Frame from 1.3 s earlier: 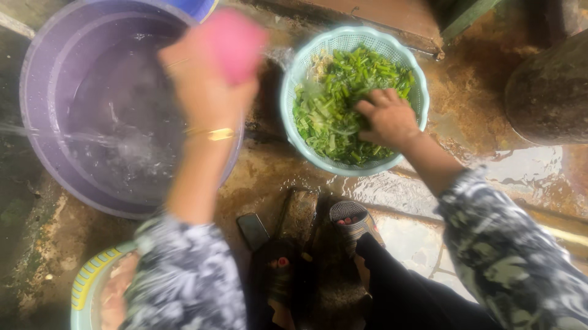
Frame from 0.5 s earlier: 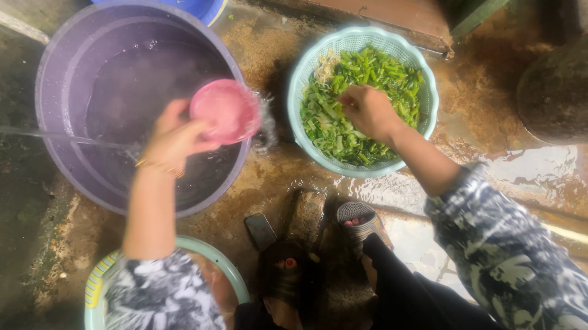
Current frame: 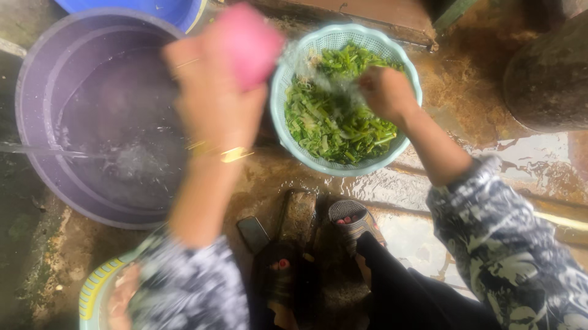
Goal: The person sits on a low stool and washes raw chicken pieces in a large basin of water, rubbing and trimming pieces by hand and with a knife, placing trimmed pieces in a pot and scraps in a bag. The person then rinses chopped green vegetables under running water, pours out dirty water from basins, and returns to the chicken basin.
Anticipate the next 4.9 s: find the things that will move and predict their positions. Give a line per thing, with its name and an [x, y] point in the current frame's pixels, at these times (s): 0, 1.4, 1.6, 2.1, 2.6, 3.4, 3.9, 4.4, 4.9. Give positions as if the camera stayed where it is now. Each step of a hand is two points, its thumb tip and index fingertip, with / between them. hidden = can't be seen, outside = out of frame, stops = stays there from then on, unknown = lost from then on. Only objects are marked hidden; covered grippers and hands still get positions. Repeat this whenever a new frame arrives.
small pink water scoop: [246, 46] [172, 133] stops
light blue colander of chopped greens: [346, 99] [469, 138] [494, 164] [476, 171] [484, 164] [484, 164] [472, 162] [431, 162] [382, 36]
mint green plastic basin: hidden [351, 114] [351, 114] [351, 114] [322, 125] [360, 128] [276, 110] [258, 100] [200, 109]
left hand: [252, 88]/[212, 33] [405, 156]/[391, 151] [431, 171]/[417, 166] [388, 164]/[392, 172] [306, 177]/[302, 167] [309, 182]/[270, 162] [281, 184]/[275, 174] [272, 183]/[268, 170] [247, 197]/[238, 184]
right hand: [365, 89]/[359, 84] [525, 141]/[524, 143] [542, 157]/[535, 161] [528, 161]/[533, 170] [401, 196]/[395, 177] [443, 199]/[455, 187] [463, 213]/[457, 207] [450, 226]/[451, 219] [406, 106]/[408, 101]

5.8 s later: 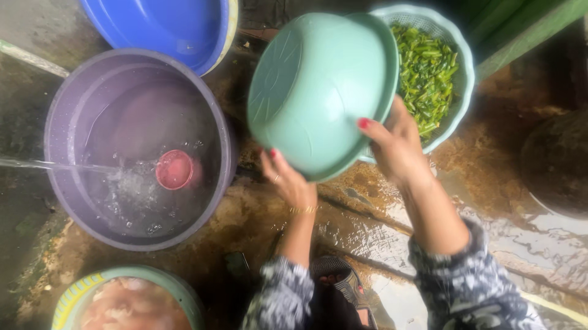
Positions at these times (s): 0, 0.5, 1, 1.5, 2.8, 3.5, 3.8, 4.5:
mint green plastic basin: [322, 95] [355, 83] [349, 83] stops
large blue plastic basin: [156, 20] [156, 20] [156, 20] [188, 39] [382, 69] outside outside outside
left hand: [296, 156]/[259, 149] [246, 188]/[264, 165] [269, 208]/[246, 165] [291, 230]/[274, 181] [249, 158]/[221, 123] [516, 270]/[547, 189] [558, 300]/[582, 229] [461, 280]/[473, 222]
right hand: [369, 125]/[371, 92] [422, 96]/[432, 71] [397, 71]/[398, 45] [221, 48]/[230, 42] [482, 161]/[474, 137] outside outside outside

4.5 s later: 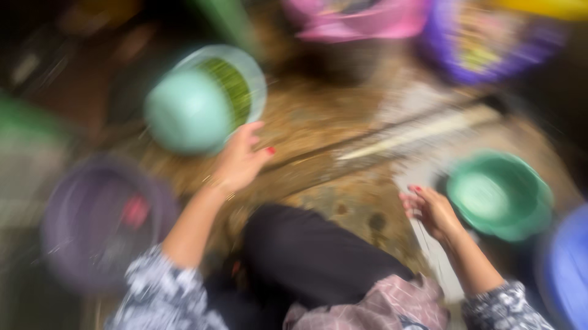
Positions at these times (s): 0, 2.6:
left hand: [269, 153]/[257, 124] [161, 329]/[162, 326]

